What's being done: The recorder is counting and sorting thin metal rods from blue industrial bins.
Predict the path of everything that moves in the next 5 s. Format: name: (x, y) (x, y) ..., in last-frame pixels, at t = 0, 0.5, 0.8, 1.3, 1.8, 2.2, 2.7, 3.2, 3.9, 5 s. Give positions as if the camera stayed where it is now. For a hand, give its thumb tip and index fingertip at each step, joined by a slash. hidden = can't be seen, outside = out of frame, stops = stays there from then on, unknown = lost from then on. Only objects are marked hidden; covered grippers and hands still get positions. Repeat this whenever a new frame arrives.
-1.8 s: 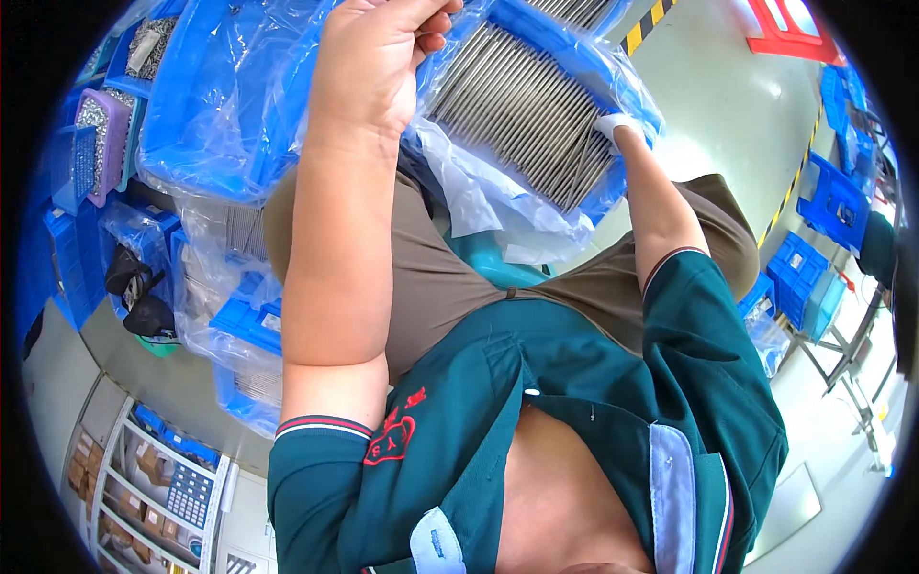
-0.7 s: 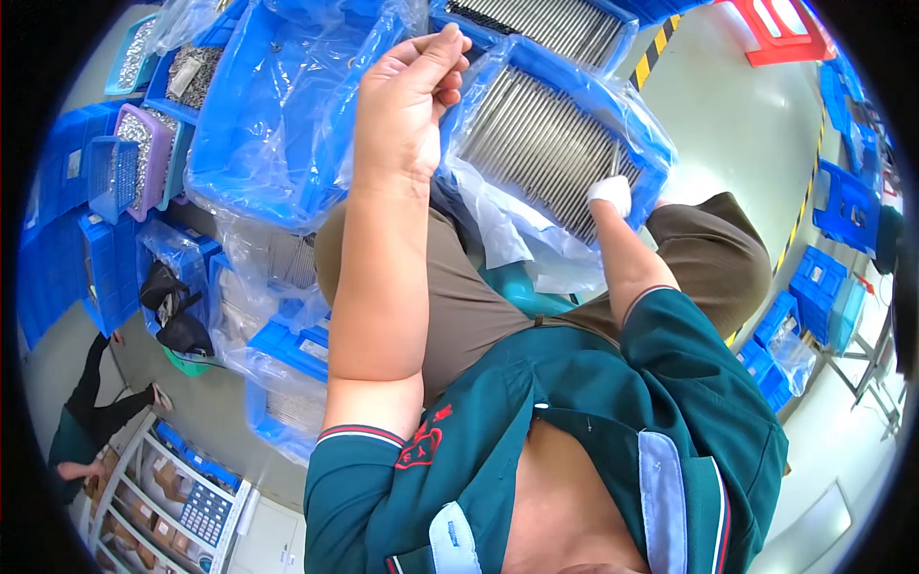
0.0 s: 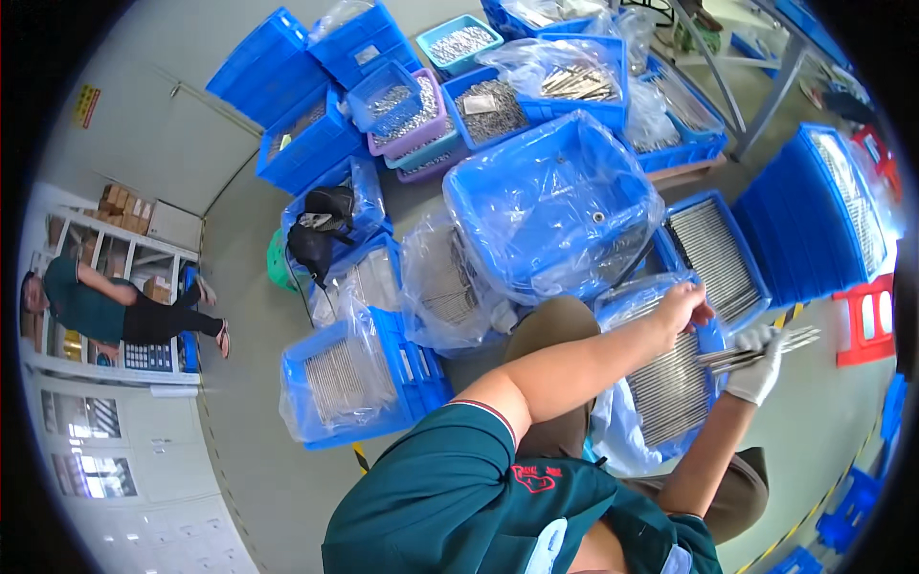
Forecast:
bunch of thin metal rods: (758, 350) (763, 275) (758, 305) (751, 331) (726, 347) (704, 367) (713, 355) (756, 354) (770, 337) (727, 330)
left hand: (704, 283)/(705, 300) (710, 267)/(717, 280) (700, 246)/(704, 263) (702, 251)/(705, 264) (722, 299)/(727, 303) (743, 338)/(755, 329) (725, 264)/(719, 280) (744, 372)/(768, 369) (701, 293)/(699, 294) (724, 279)/(715, 257)
right hand: (785, 332)/(771, 335) (719, 308)/(725, 298) (754, 345)/(737, 355) (747, 365)/(738, 373) (735, 383)/(717, 391) (719, 402)/(701, 423) (722, 414)/(702, 425) (745, 367)/(735, 375) (743, 373)/(739, 377) (720, 373)/(718, 375)

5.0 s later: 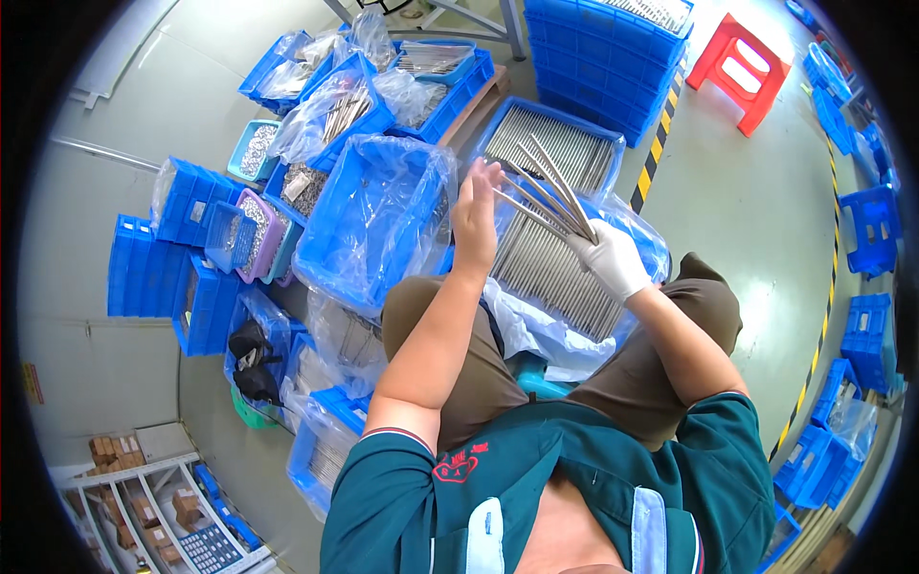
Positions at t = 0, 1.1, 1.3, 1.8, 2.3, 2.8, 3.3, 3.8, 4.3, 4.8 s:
bunch of thin metal rods: (554, 201) (557, 209) (555, 210) (553, 209) (551, 208) (543, 222) (543, 226) (534, 237) (533, 242) (531, 244)
left hand: (471, 175)/(480, 161) (486, 186)/(490, 184) (492, 191)/(496, 187) (483, 188)/(487, 185) (490, 189)/(488, 185) (484, 191)/(485, 188) (504, 204)/(502, 202) (476, 189)/(479, 191) (480, 198)/(479, 197) (472, 190)/(471, 190)
right hand: (571, 240)/(577, 241) (573, 240)/(581, 242) (572, 241)/(581, 242) (572, 239)/(581, 238) (573, 239)/(582, 238) (570, 250)/(578, 246) (568, 251)/(574, 249) (561, 258)/(569, 260) (561, 264)/(568, 266) (559, 266)/(567, 268)

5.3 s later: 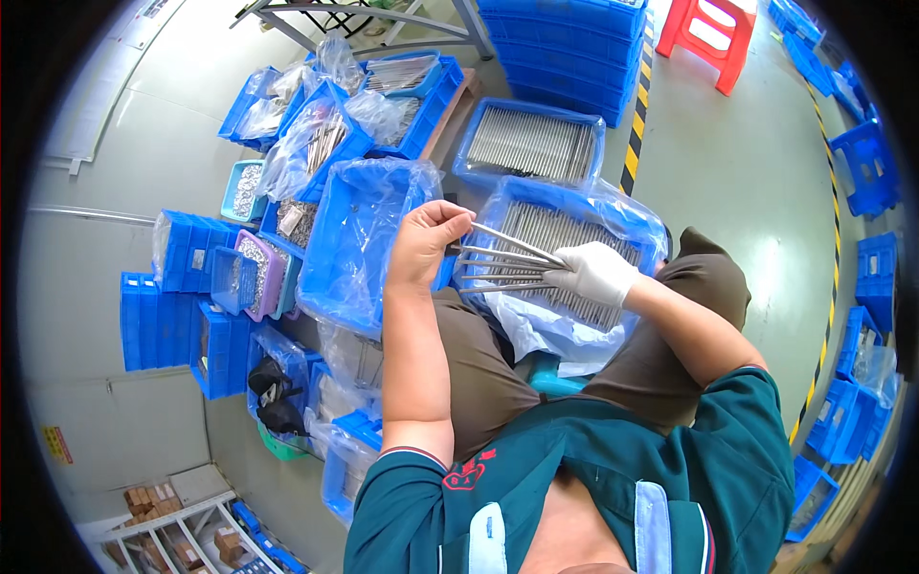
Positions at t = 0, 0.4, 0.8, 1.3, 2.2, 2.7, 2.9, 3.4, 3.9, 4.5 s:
bunch of thin metal rods: (517, 264) (521, 262) (559, 209) (524, 150) (514, 153) (512, 154) hidden hidden hidden hidden
left hand: (465, 215)/(467, 211) (443, 203)/(442, 204) (432, 194)/(438, 196) (428, 218)/(438, 222) (381, 207)/(397, 214) (378, 218)/(395, 223) (378, 214)/(396, 224) (418, 214)/(430, 214) (421, 209)/(431, 212) (420, 206)/(431, 209)
right hand: (550, 276)/(558, 270) (550, 275)/(558, 271) (553, 224)/(542, 226) (516, 160)/(510, 162) (509, 149)/(512, 151) (516, 144)/(522, 135) (513, 141)/(519, 135) (610, 226)/(614, 236) (612, 286)/(622, 286) (613, 280)/(618, 283)

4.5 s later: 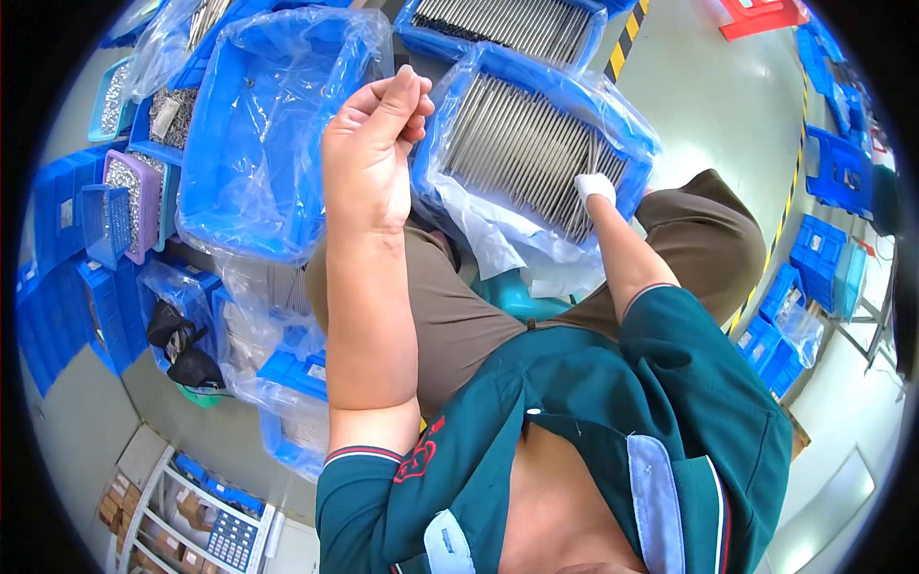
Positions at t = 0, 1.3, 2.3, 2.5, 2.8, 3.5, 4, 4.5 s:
bunch of thin metal rods: (590, 179) (605, 182) (689, 133) (687, 128) (713, 134) (664, 137) (554, 248) (545, 131)
left hand: (397, 79)/(411, 85) (516, 71)/(535, 88) (610, 155)/(594, 192) (633, 155)/(613, 194) (574, 128)/(583, 135) (551, 103)/(559, 125) (525, 130)/(511, 147) (397, 60)/(417, 61)
right hand: (574, 181)/(576, 183) (602, 175)/(585, 184) (698, 104)/(681, 109) (693, 91)/(682, 113) (738, 101)/(719, 106) (817, 117)/(786, 102) (594, 270)/(567, 310) (573, 173)/(577, 197)

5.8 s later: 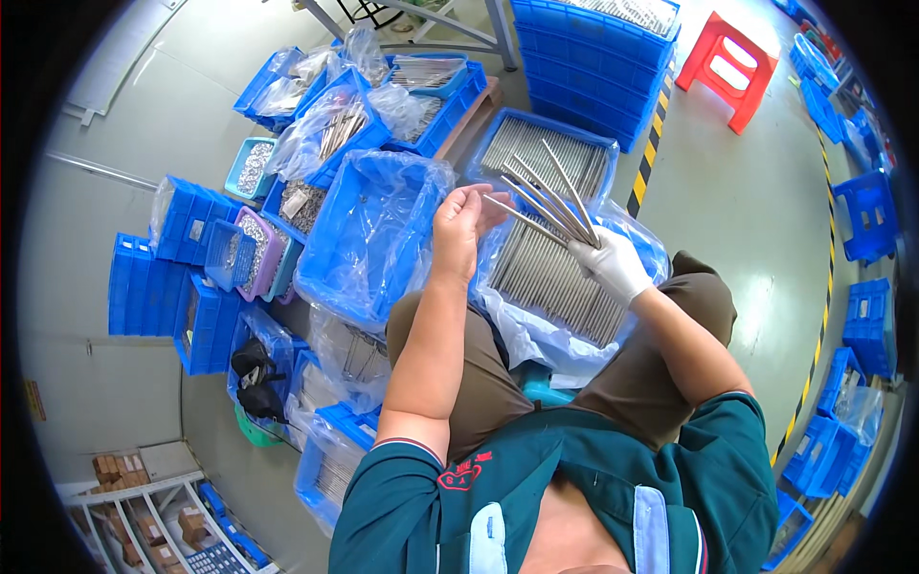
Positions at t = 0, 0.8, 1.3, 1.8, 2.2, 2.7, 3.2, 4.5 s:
bunch of thin metal rods: (557, 208) (560, 211) (559, 210) (553, 211) (542, 233) (542, 235) (539, 238) (532, 255)
left hand: (476, 192)/(489, 188) (472, 206)/(484, 198) (486, 209)/(490, 207) (462, 200)/(463, 201) (472, 205)/(477, 205) (476, 209)/(481, 208) (457, 198)/(460, 198) (471, 209)/(469, 206)
right hand: (573, 245)/(575, 250) (577, 250)/(583, 243) (575, 248)/(579, 242) (576, 250)/(581, 248) (569, 265)/(575, 271) (570, 266)/(571, 270) (569, 266)/(571, 271) (564, 276)/(566, 278)

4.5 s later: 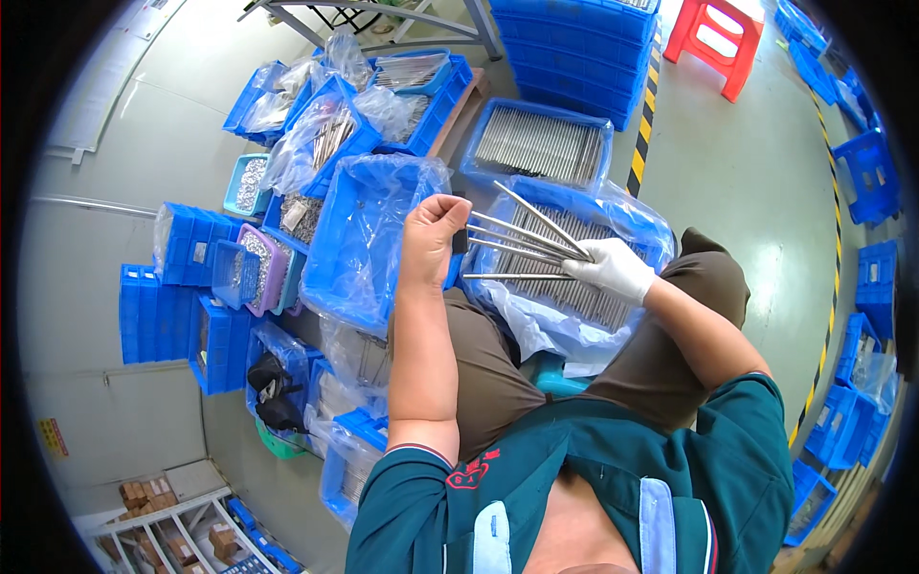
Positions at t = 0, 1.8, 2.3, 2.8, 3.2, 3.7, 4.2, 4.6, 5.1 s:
bunch of thin metal rods: (531, 245) (527, 272) (560, 196) (539, 147) (524, 151) (543, 154) hidden hidden hidden
left hand: (463, 206)/(461, 203) (492, 222)/(490, 221) (458, 196)/(463, 197) (415, 207)/(429, 211) (399, 198)/(418, 212) (392, 201)/(413, 215) (393, 209)/(411, 216) (419, 211)/(437, 215) (425, 209)/(440, 215)
right hand: (565, 264)/(568, 266) (562, 287)/(571, 285) (559, 209)/(550, 211) (530, 156)/(524, 159) (520, 150)/(516, 154) (539, 158)/(544, 153) (528, 137)/(529, 139) (597, 251)/(607, 254) (597, 274)/(608, 274)

